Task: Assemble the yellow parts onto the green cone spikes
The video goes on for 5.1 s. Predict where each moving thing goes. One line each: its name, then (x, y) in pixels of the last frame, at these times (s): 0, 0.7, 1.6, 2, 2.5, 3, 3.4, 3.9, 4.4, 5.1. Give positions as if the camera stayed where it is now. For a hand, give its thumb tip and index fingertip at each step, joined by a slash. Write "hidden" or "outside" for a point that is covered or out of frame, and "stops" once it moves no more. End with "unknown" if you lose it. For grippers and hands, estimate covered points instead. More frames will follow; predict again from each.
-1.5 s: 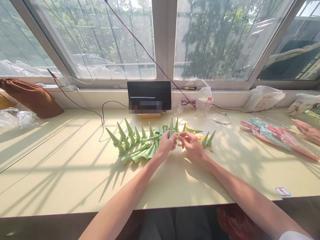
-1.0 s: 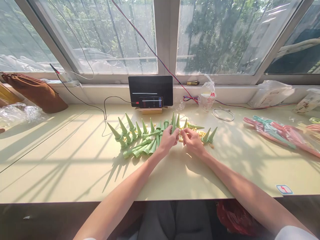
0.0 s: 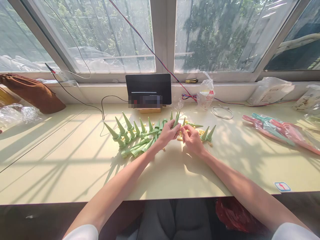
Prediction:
right hand: (182, 128)/(182, 134) (179, 131)/(180, 131) (178, 132)/(179, 132) (178, 132)/(179, 132) (178, 133)/(179, 133) (178, 132)/(179, 133) (178, 132)/(179, 135) (179, 131)/(181, 138) (177, 133)/(178, 133) (177, 133)/(178, 136)

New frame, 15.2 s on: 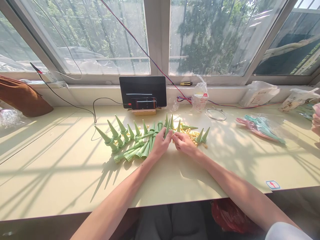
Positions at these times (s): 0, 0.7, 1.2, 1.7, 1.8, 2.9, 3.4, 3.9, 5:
green cone spike: (168, 128) (168, 128) (169, 128) (169, 128) (169, 128) (169, 131) (169, 134) (158, 126) (130, 114)
left hand: (173, 131)/(167, 138) (173, 131)/(166, 138) (174, 132)/(168, 138) (173, 131)/(167, 138) (171, 129)/(169, 137) (170, 128)/(171, 136) (176, 133)/(172, 138) (161, 128)/(159, 132) (134, 117)/(136, 120)

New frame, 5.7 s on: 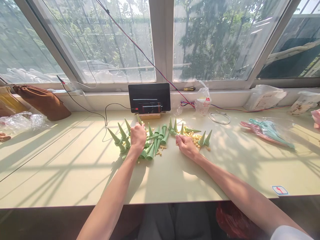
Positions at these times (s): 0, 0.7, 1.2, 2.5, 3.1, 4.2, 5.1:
green cone spike: (166, 138) (166, 138) hidden (175, 134) (176, 136) (180, 136) (172, 135)
left hand: (143, 124)/(143, 127) (147, 125)/(146, 125) (177, 135)/(178, 141) (170, 137)/(172, 135) (172, 138)/(174, 138) (176, 131)/(179, 139) (174, 131)/(176, 135)
right hand: (176, 136)/(178, 145) (177, 135)/(178, 144) (179, 137)/(178, 136) (182, 138)/(179, 134) (181, 140)/(180, 138) (189, 130)/(188, 129) (184, 132)/(183, 132)

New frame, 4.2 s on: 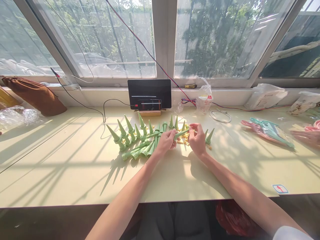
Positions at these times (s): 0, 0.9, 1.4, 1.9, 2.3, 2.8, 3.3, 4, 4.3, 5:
green cone spike: (181, 134) (173, 133) (173, 135) stops
left hand: (177, 129)/(180, 137) (175, 129)/(177, 133) (176, 128)/(173, 129) (176, 129)/(174, 131) stops
right hand: (190, 128)/(189, 127) (185, 130)/(184, 130) (178, 140)/(178, 139) (179, 142)/(179, 143) (177, 138)/(179, 140) (180, 132)/(182, 134) (180, 134)/(181, 135) (179, 134)/(181, 135) (178, 134)/(181, 136) (177, 137)/(177, 135)

